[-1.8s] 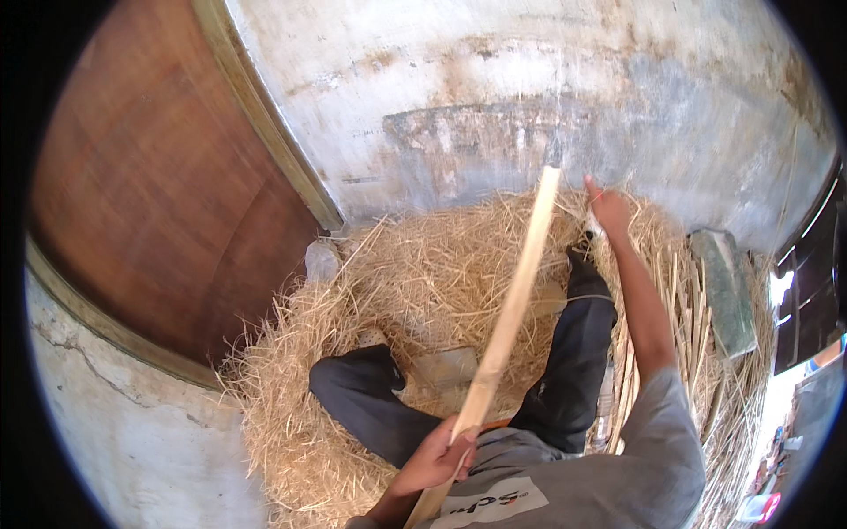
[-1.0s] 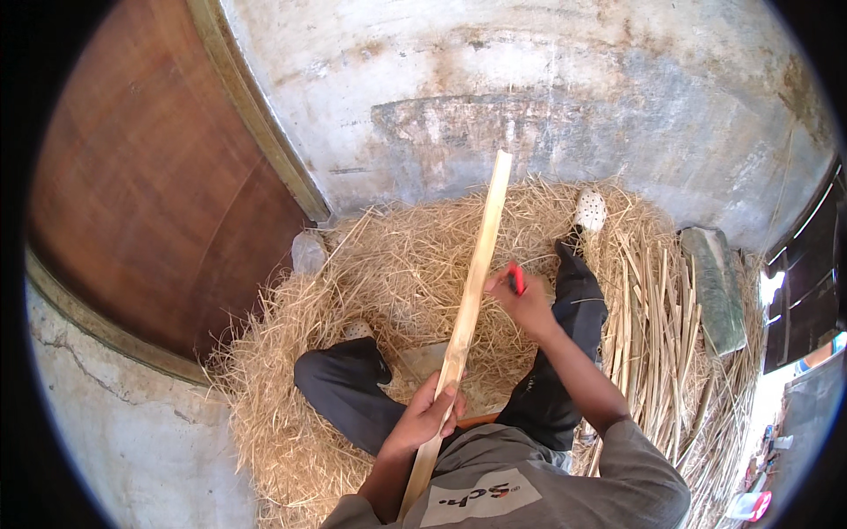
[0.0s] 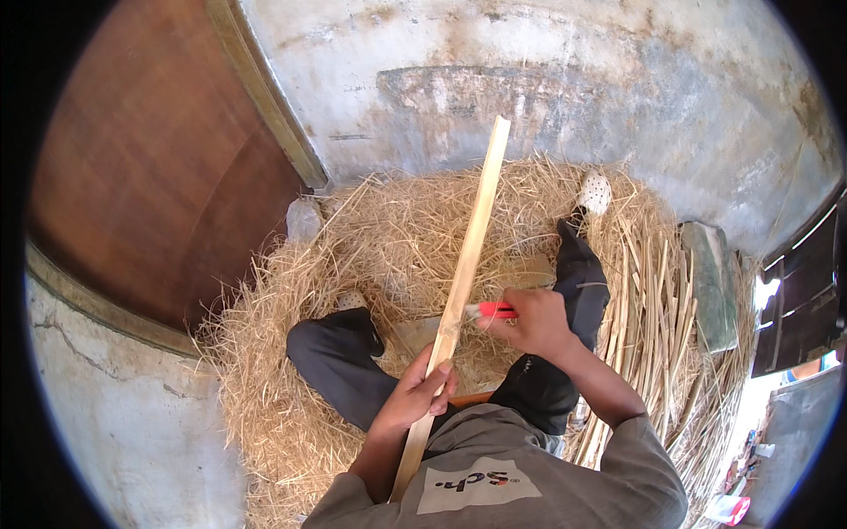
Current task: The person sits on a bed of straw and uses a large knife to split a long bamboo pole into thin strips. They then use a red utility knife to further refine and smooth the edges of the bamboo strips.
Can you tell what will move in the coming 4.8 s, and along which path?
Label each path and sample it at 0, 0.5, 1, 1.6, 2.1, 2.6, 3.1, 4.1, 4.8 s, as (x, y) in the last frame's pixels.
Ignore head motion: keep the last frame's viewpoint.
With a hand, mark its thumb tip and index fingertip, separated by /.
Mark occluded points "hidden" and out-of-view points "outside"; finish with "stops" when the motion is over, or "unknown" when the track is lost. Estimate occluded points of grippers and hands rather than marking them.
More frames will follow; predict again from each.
long flat bamboo strip: (454, 313) (460, 314) (481, 341) (461, 319) (459, 314) (460, 316) (473, 325) (467, 311) (464, 322)
red utility knife: (498, 311) (482, 308) (542, 220) (482, 302) (491, 259) (500, 224) (533, 157) (483, 314) (486, 302)
left hand: (447, 364)/(454, 344) (455, 374)/(457, 349) (465, 399)/(469, 373) (456, 381)/(458, 354) (454, 379)/(457, 355) (454, 382)/(457, 355) (460, 395)/(466, 371) (453, 381)/(453, 351) (454, 388)/(449, 357)
right hand: (481, 320)/(516, 310) (463, 328)/(503, 306) (519, 216)/(545, 227) (464, 317)/(503, 297) (471, 277)/(510, 261) (480, 239)/(514, 224) (515, 166)/(547, 169) (470, 314)/(506, 299) (477, 298)/(508, 287)

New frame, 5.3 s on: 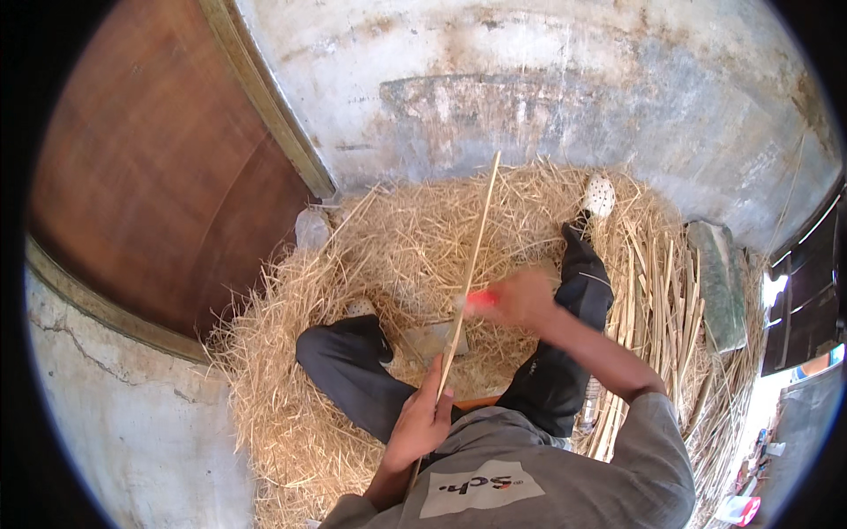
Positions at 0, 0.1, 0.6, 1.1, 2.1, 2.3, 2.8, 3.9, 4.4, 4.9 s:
red utility knife: (483, 299) (472, 328) (482, 297) (502, 270) (484, 307) (495, 265) (505, 262) (481, 314) (483, 295) (515, 226)
left hand: (449, 391)/(436, 356) (444, 390)/(432, 352) (443, 394)/(432, 350) (454, 409)/(445, 369) (456, 392)/(442, 349) (450, 397)/(437, 358) (457, 407)/(448, 369) (451, 398)/(452, 360) (450, 400)/(442, 357) (455, 411)/(452, 370)
right hand: (463, 324)/(499, 309) (459, 331)/(495, 314) (465, 316)/(504, 297) (490, 272)/(520, 264) (468, 325)/(508, 301) (471, 288)/(508, 279) (487, 271)/(517, 266) (466, 326)/(506, 310) (466, 316)/(506, 293) (496, 230)/(520, 229)

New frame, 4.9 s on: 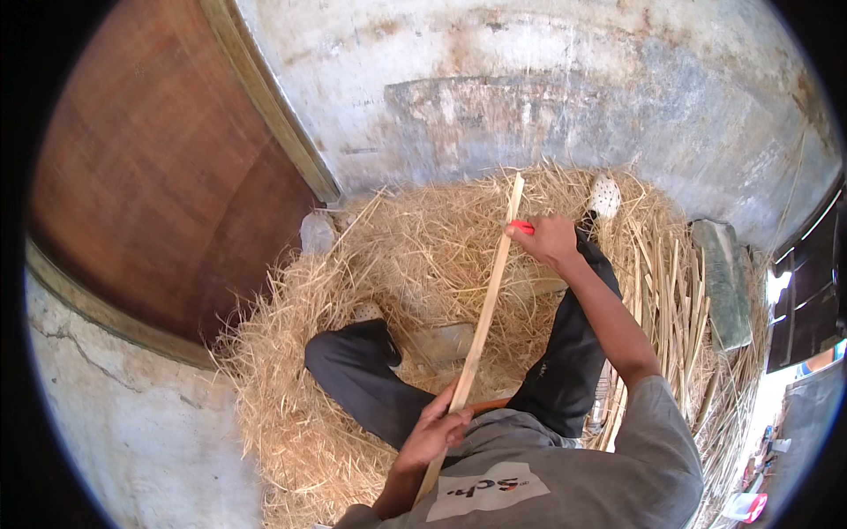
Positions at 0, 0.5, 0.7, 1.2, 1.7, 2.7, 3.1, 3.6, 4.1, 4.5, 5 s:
long flat bamboo strip: (478, 344) (518, 347) (476, 325) (480, 328) (484, 346) (467, 324) (473, 319) (474, 327) (467, 332) (471, 337) (465, 333)
red utility knife: (523, 229) (516, 261) (512, 275) (502, 315) (530, 242) (513, 290) (506, 310) (503, 310) (510, 257) (528, 207) (562, 224)
left hand: (467, 414)/(463, 374) (483, 432)/(487, 392) (461, 392)/(468, 359) (466, 380)/(470, 355) (471, 394)/(475, 369) (454, 382)/(464, 367) (459, 367)/(466, 350) (463, 375)/(470, 356) (458, 375)/(468, 362) (459, 383)/(468, 367) (453, 386)/(464, 376)
right hand: (504, 233)/(527, 232) (590, 163)/(595, 192) (551, 246)/(550, 257) (485, 334)/(522, 316) (513, 250)/(539, 252) (572, 211)/(570, 232) (491, 321)/(522, 312) (484, 327)/(521, 311) (491, 274)/(519, 265) (512, 216)/(534, 211) (547, 217)/(562, 235)

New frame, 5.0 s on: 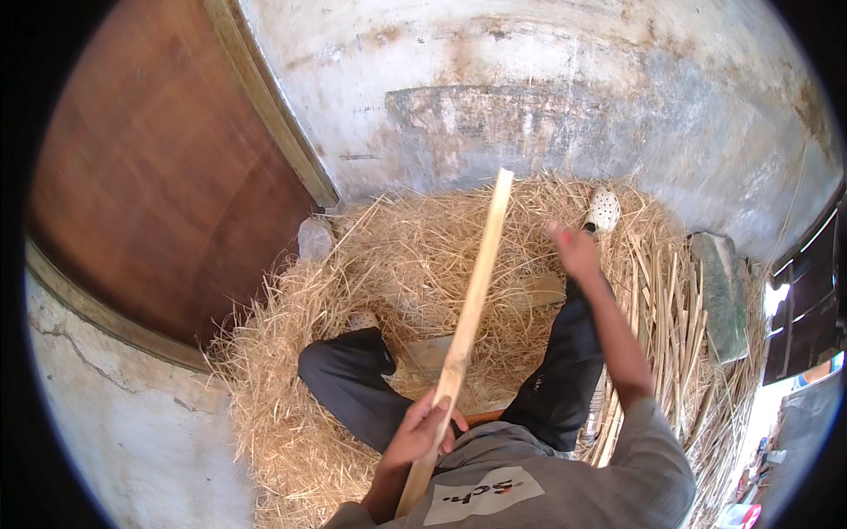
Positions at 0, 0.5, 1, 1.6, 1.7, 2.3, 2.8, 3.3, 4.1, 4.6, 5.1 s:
long flat bamboo strip: (462, 346) (461, 333) (461, 343) (493, 364) (465, 343) (463, 340) (448, 349) (450, 345) (462, 357) (456, 341) (455, 337)
red utility knife: (565, 238) (494, 316) (509, 258) (501, 288) (499, 296) (489, 332) (479, 337) (479, 337) (517, 243) (513, 306) (490, 313)
left hand: (448, 399)/(460, 389) (449, 388)/(456, 372) (448, 399)/(457, 383) (460, 421)/(472, 409) (447, 396)/(460, 392) (442, 382)/(458, 401) (435, 388)/(448, 405) (440, 387)/(448, 405) (447, 401)/(455, 419) (446, 390)/(453, 406) (443, 386)/(449, 401)
right hand: (550, 231)/(565, 249) (474, 334)/(510, 316) (491, 266)/(518, 259) (583, 184)/(588, 213) (544, 251)/(554, 269) (472, 354)/(507, 330) (468, 336)/(494, 326) (463, 348)/(489, 333) (500, 243)/(522, 250) (500, 300)/(520, 303) (469, 334)/(505, 314)

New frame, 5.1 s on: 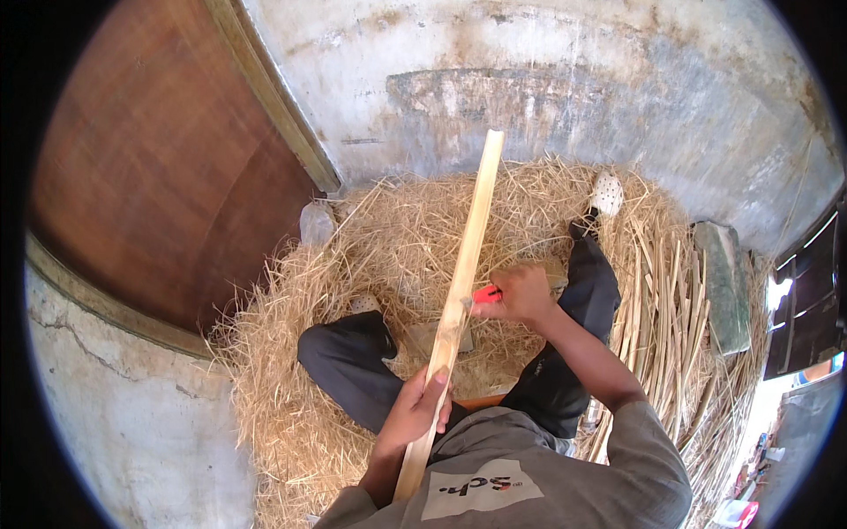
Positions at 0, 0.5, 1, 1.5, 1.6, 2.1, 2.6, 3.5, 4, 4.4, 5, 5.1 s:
long flat bamboo strip: (453, 319) (438, 319) (457, 336) (476, 320) (470, 307) (472, 295) (461, 306) (454, 309) (462, 311) (460, 313) (442, 311) (452, 314)
red utility knife: (488, 295) (477, 270) (522, 202) (524, 234) (524, 242) (525, 282) (507, 274) (525, 336) (512, 308) (509, 309) (506, 336) (517, 309)
left hand: (441, 368)/(447, 384) (431, 368)/(439, 383) (446, 385)/(451, 401) (460, 378)/(466, 390) (457, 362)/(461, 375) (466, 345)/(468, 356) (458, 350)/(461, 360) (450, 345)/(458, 358) (458, 355)/(463, 365) (456, 356)/(459, 365) (439, 348)/(450, 360) (445, 351)/(455, 363)
right hand: (467, 316)/(503, 296) (458, 290)/(495, 268) (505, 203)/(529, 207) (576, 192)/(580, 216) (571, 208)/(575, 232) (501, 277)/(502, 282) (481, 271)/(479, 287) (497, 344)/(502, 338) (478, 305)/(474, 313) (475, 304)/(476, 311) (478, 341)/(481, 337) (481, 313)/(482, 309)

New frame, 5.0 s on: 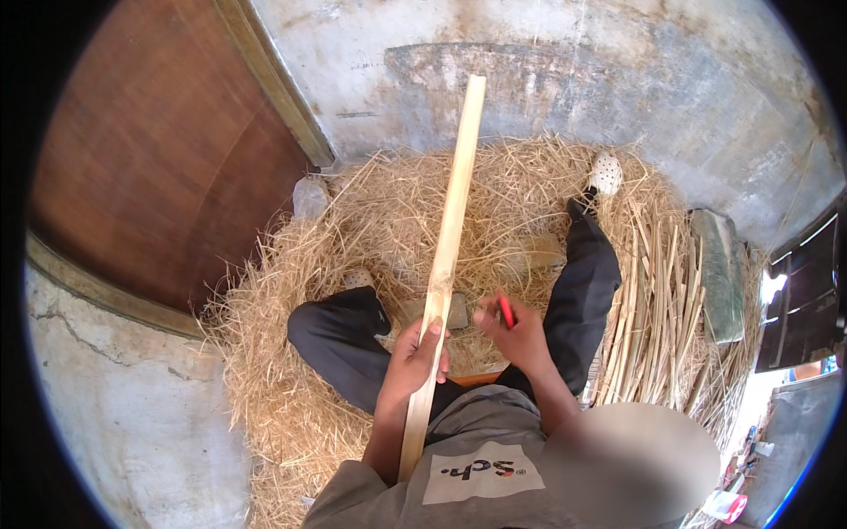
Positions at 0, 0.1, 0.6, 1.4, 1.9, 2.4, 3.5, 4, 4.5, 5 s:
long flat bamboo strip: (441, 283) (451, 286) (463, 291) (399, 262) (342, 153) (410, 182) (455, 245) (482, 271) (512, 255) (457, 289)
red utility knife: (506, 311) (517, 283) (511, 269) (501, 315) (526, 343) (465, 330) (546, 284) (572, 234) (574, 234) (507, 276)
left hand: (437, 321)/(447, 334) (444, 324)/(453, 337) (460, 336)/(461, 342) (405, 242)/(415, 257) (320, 24)/(337, 48) (409, 97)/(423, 123) (338, 286)/(353, 264) (469, 435)/(474, 396) (459, 321)/(460, 321) (458, 313)/(464, 302)
right hand: (477, 315)/(480, 311) (480, 286)/(482, 282) (480, 266)/(479, 269) (481, 319)/(487, 322) (506, 350)/(514, 333) (435, 346)/(438, 324) (517, 272)/(525, 258) (548, 223)/(549, 231) (548, 229)/(548, 228) (491, 284)/(514, 277)

